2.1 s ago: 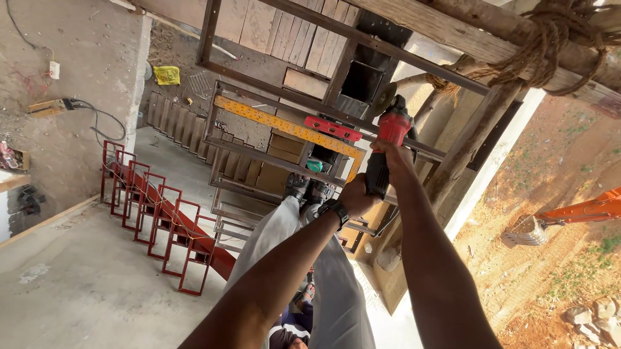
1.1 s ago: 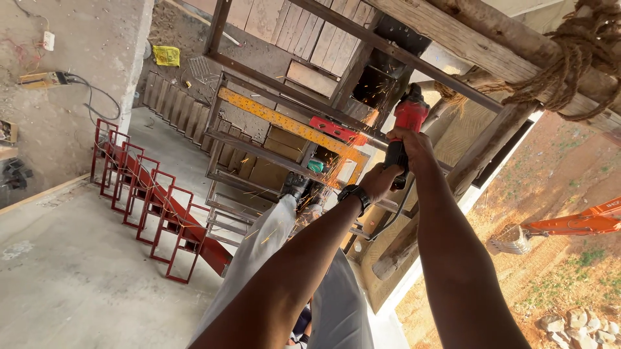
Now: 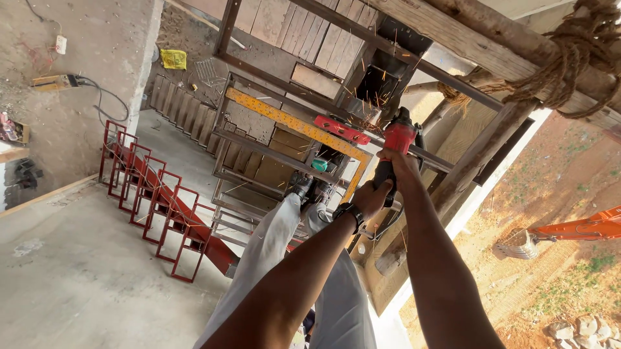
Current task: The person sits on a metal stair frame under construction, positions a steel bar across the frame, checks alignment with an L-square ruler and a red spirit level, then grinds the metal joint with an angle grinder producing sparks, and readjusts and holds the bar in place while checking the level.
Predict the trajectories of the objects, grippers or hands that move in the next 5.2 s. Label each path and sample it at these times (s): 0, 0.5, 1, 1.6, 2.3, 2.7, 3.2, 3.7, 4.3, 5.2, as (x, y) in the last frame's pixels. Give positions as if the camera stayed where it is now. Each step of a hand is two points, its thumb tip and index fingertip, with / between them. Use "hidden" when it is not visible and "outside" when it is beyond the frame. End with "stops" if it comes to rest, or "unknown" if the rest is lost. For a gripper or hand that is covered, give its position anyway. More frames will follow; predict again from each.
red and black angle grinder: (394, 152) (395, 156) (392, 151) (398, 161) (366, 149) (362, 142) stops
left hand: (391, 181)/(383, 196) (390, 182)/(385, 203) (385, 174)/(383, 189) (389, 191)/(377, 201) (357, 201)/(355, 185) (359, 196)/(354, 180) stops
right hand: (381, 152)/(384, 157) (382, 153)/(384, 152) (379, 147)/(382, 151) (385, 162)/(386, 167) (356, 150)/(362, 149) (350, 146)/(359, 144) (353, 148)/(360, 145) (351, 147)/(356, 146) (357, 140)/(355, 145) (353, 144)/(357, 147)

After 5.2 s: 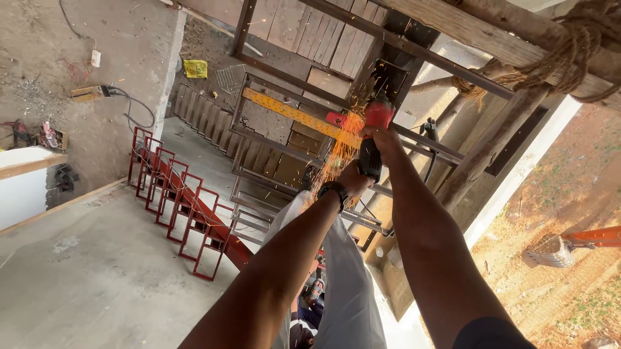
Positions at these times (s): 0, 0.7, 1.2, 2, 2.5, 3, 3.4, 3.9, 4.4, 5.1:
red and black angle grinder: (375, 130) (374, 128) (375, 127) (375, 127) (377, 125) (376, 125) (375, 126) (376, 123) (373, 128) (380, 186)
left hand: (373, 180)/(369, 171) (373, 179)/(372, 169) (376, 178)/(371, 166) (377, 180)/(369, 166) (375, 176)/(373, 165) (374, 177)/(374, 166) (374, 179)/(374, 167) (373, 176)/(369, 162) (371, 180)/(370, 166) (359, 242)/(353, 199)
right hand: (364, 130)/(367, 134) (361, 129)/(366, 132) (363, 130)/(370, 128) (363, 132)/(370, 129) (363, 126)/(368, 128) (362, 127)/(366, 129) (361, 127)/(365, 128) (361, 124)/(366, 127) (358, 128)/(364, 129) (371, 186)/(369, 187)

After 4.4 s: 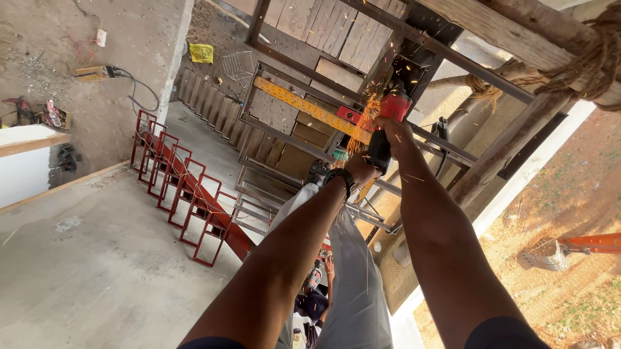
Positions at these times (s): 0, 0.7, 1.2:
red and black angle grinder: (388, 123) (390, 182) (383, 207)
left hand: (381, 175)/(382, 162) (365, 237)/(363, 193) (359, 266)/(356, 227)
right hand: (374, 123)/(379, 124) (382, 182)/(379, 183) (376, 212)/(368, 211)

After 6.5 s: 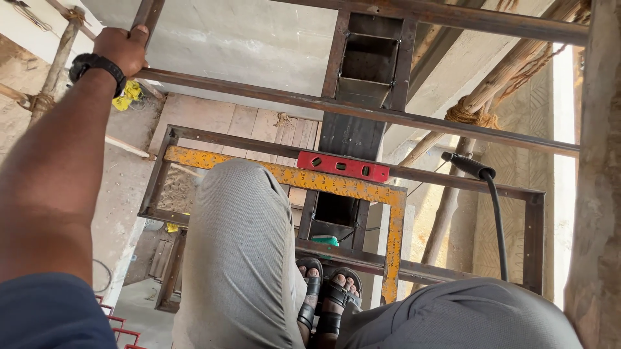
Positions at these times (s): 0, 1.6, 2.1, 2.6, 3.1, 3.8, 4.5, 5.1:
red and black angle grinder: hidden hidden outside (590, 192) (452, 130) (397, 138) (394, 133) (394, 142)

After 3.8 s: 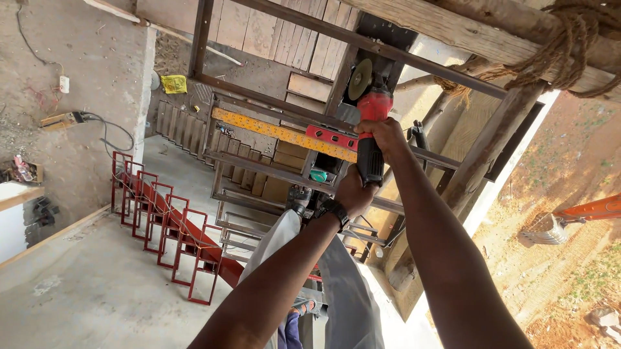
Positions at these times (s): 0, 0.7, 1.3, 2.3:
left hand: (375, 183)/(364, 171) (377, 179)/(363, 168) (381, 177)/(367, 167) (384, 171)/(379, 168)
right hand: (358, 129)/(359, 130) (358, 124)/(359, 124) (361, 121)/(360, 123) (365, 116)/(364, 119)

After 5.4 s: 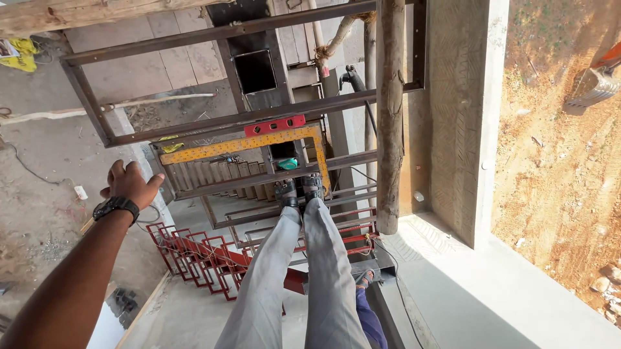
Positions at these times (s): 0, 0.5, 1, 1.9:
left hand: (163, 177)/(135, 166) (168, 169)/(140, 155) (209, 153)/(185, 133) (329, 133)/(339, 130)

